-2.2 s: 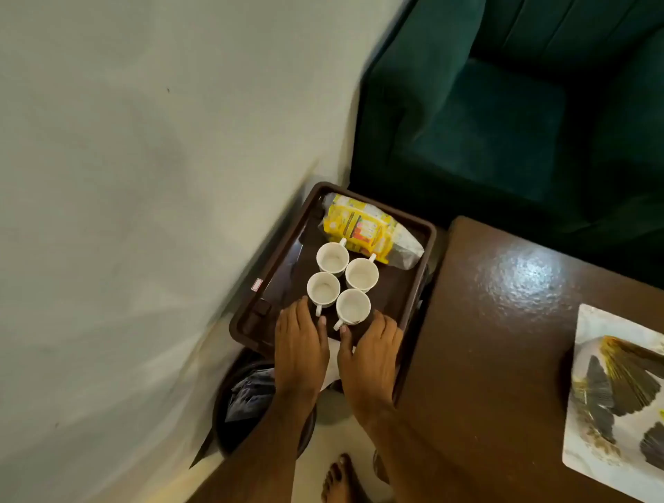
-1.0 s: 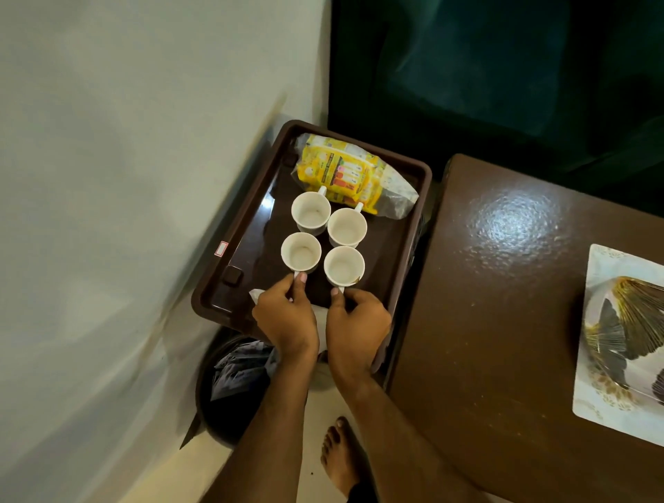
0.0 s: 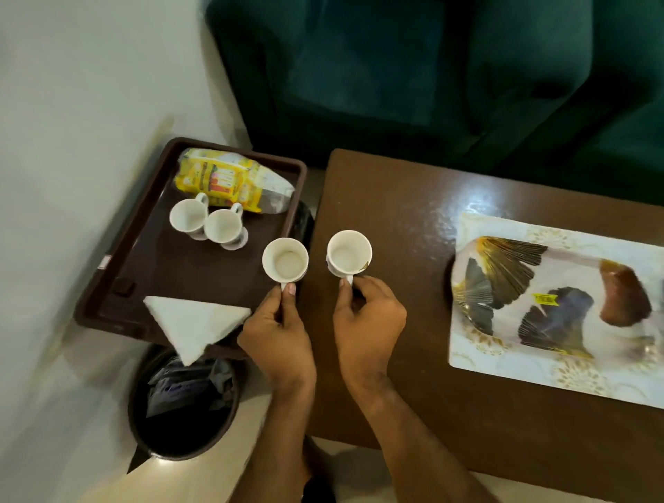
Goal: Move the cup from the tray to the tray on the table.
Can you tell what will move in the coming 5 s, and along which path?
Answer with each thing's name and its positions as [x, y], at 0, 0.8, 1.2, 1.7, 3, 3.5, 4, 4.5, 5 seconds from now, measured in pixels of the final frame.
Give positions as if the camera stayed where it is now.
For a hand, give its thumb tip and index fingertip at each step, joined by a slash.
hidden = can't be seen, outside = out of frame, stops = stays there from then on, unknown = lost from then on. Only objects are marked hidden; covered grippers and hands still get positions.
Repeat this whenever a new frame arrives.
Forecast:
white cup: [285, 260] [532, 301] [535, 304] [529, 307] stops
white cup: [349, 254] [590, 312] [588, 315] [586, 316] stops
white cup: [190, 217] [190, 217] [190, 217] [190, 217] [190, 217] [190, 217] [190, 217] [190, 224] [184, 237]
left hand: [287, 285]/[288, 280] [544, 321]/[535, 318] [550, 325]/[541, 320] [549, 329]/[546, 332] [476, 316]/[440, 292] [253, 271]/[226, 247] [195, 225]/[181, 199] [177, 231]/[180, 203] [162, 253]/[164, 241]
right hand: [350, 281]/[346, 279] [588, 337]/[582, 337] [592, 344]/[588, 345] [590, 342]/[586, 344] [494, 310]/[520, 281] [281, 270]/[292, 226] [239, 245]/[219, 198] [245, 235]/[231, 203] [235, 240]/[237, 234]

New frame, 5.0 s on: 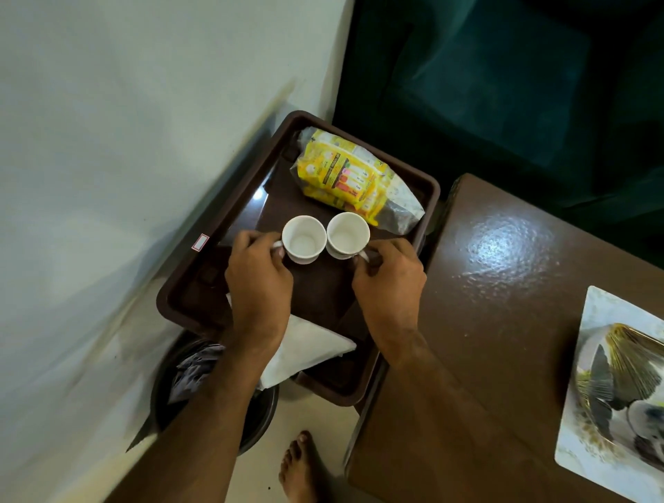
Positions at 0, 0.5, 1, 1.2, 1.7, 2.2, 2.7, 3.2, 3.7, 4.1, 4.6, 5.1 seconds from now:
white cup: [304, 239] [305, 240] [314, 236] [339, 236] [526, 293] outside outside outside outside outside outside outside
white cup: [348, 234] [353, 237] [370, 236] [402, 239] [588, 300] outside outside outside outside outside outside outside
left hand: [275, 251]/[279, 237] [298, 260]/[303, 265] [313, 258]/[315, 262] [338, 259]/[339, 263] [520, 317]/[514, 321] outside outside outside outside outside outside outside
right hand: [361, 259]/[364, 251] [350, 256]/[350, 272] [368, 257]/[366, 271] [399, 264]/[396, 276] [585, 326]/[575, 328] outside outside outside outside outside outside outside

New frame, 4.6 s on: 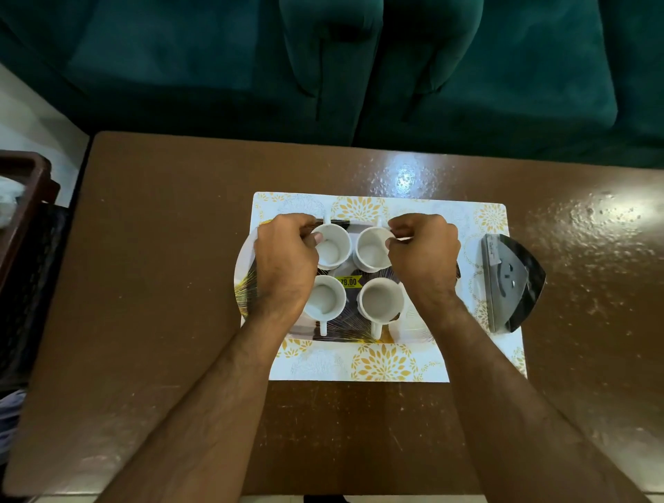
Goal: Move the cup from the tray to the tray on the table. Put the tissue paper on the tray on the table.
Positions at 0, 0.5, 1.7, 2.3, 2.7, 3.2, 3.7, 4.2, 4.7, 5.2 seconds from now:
left hand: [316, 233]/[317, 224] [315, 233]/[320, 220] [316, 286]/[315, 274] [317, 246]/[306, 236] [314, 252]/[311, 236] [282, 248]/[283, 237] [46, 289]/[5, 251] outside outside outside
right hand: [394, 240]/[390, 221] [398, 241]/[387, 225] [395, 293]/[389, 280] [393, 254]/[400, 246] [397, 259]/[397, 244] [377, 239]/[399, 217] [112, 282]/[128, 216] outside outside outside

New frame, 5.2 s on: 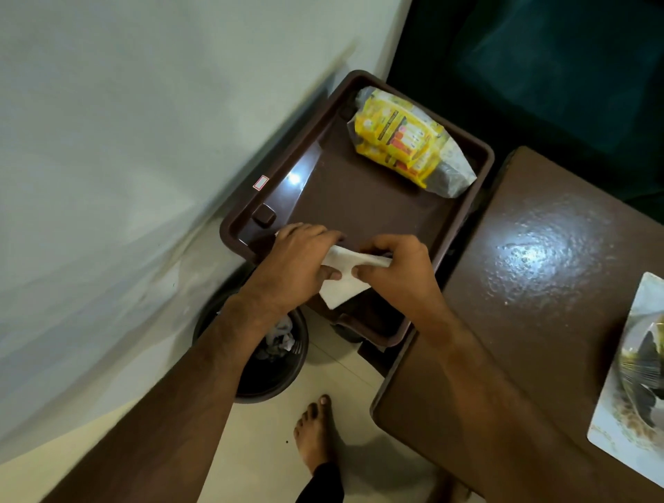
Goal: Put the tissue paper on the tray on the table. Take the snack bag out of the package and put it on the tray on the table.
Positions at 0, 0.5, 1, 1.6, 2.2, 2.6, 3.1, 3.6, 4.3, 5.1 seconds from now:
folded white tissue paper: [344, 275] [432, 231] [639, 330] outside outside outside outside outside hidden hidden
clear zip bag with blue seal: [411, 141] [411, 141] [411, 141] [411, 141] [411, 141] [411, 141] [411, 141] [411, 141] [411, 141] [391, 152]
yellow snack packets: [398, 136] [398, 136] [398, 136] [398, 136] [398, 136] [398, 136] [398, 136] [398, 136] [398, 136] [383, 142]
left hand: [339, 272]/[341, 233] [426, 233]/[420, 220] [612, 311]/[614, 313] outside outside outside outside outside [543, 276]/[554, 223] [392, 172]/[374, 156]
right hand: [358, 269]/[356, 254] [445, 241]/[466, 207] outside outside outside outside outside outside [598, 276]/[633, 229] [415, 148]/[441, 140]

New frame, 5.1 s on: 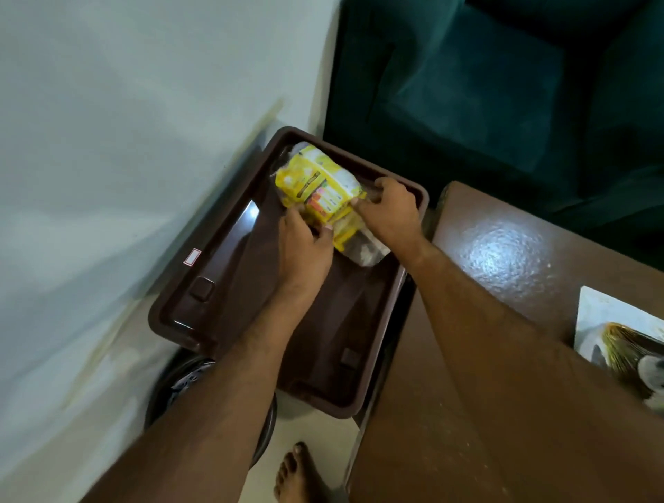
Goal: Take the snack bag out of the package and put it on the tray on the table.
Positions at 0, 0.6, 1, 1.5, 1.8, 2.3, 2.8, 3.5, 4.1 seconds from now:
clear zip bag with blue seal: [330, 202] [306, 242] [312, 252] [316, 246] [330, 263] [339, 264] [339, 270] [363, 281] [347, 272]
yellow snack packets: [320, 194] [299, 222] [294, 233] [294, 227] [300, 231] [306, 232] [307, 243] [307, 246] [314, 250]
left hand: [330, 227]/[311, 211] [292, 232]/[273, 228] [279, 247]/[256, 236] [352, 219]/[356, 238] [354, 247]/[351, 255] [323, 250]/[313, 252] [367, 250]/[367, 263] [373, 231]/[377, 254] [261, 245]/[253, 242]
right hand: [351, 198]/[376, 185] [320, 244]/[325, 244] [343, 245]/[342, 248] [354, 241]/[359, 221] [358, 254]/[368, 235] [387, 254]/[396, 249] [390, 258]/[391, 258] [406, 262]/[410, 250] [408, 238]/[422, 224]

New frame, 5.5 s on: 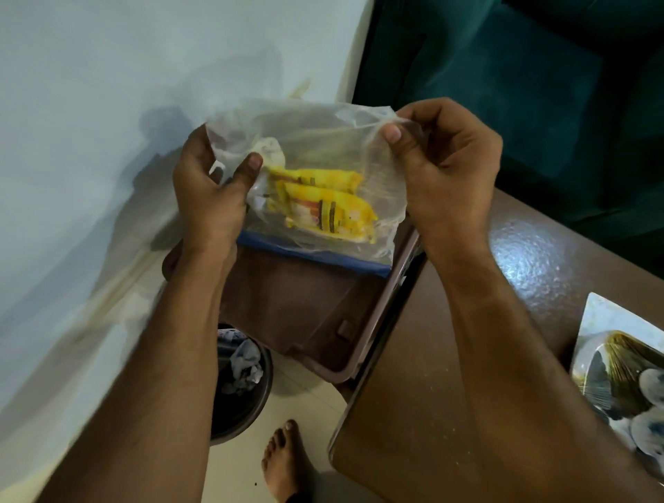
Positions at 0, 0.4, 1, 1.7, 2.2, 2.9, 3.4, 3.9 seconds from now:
clear zip bag with blue seal: [314, 181] [339, 168] [337, 140] [344, 197] [312, 204] [317, 190] [277, 194] [272, 214]
yellow snack packets: [322, 205] [320, 237] [320, 254] stops
left hand: [255, 157]/[235, 130] [273, 133]/[273, 128] [275, 110]/[278, 117] [251, 141]/[227, 112] [252, 152]/[246, 145] [318, 184]/[299, 153] [288, 188]/[275, 188] [280, 188]/[240, 139]
right hand: [389, 128]/[394, 126] [366, 210]/[391, 158] [392, 143]/[392, 141] [427, 135]/[469, 112] [368, 224]/[370, 208] [339, 212]/[329, 168] [305, 211]/[304, 179] [264, 253]/[283, 177]

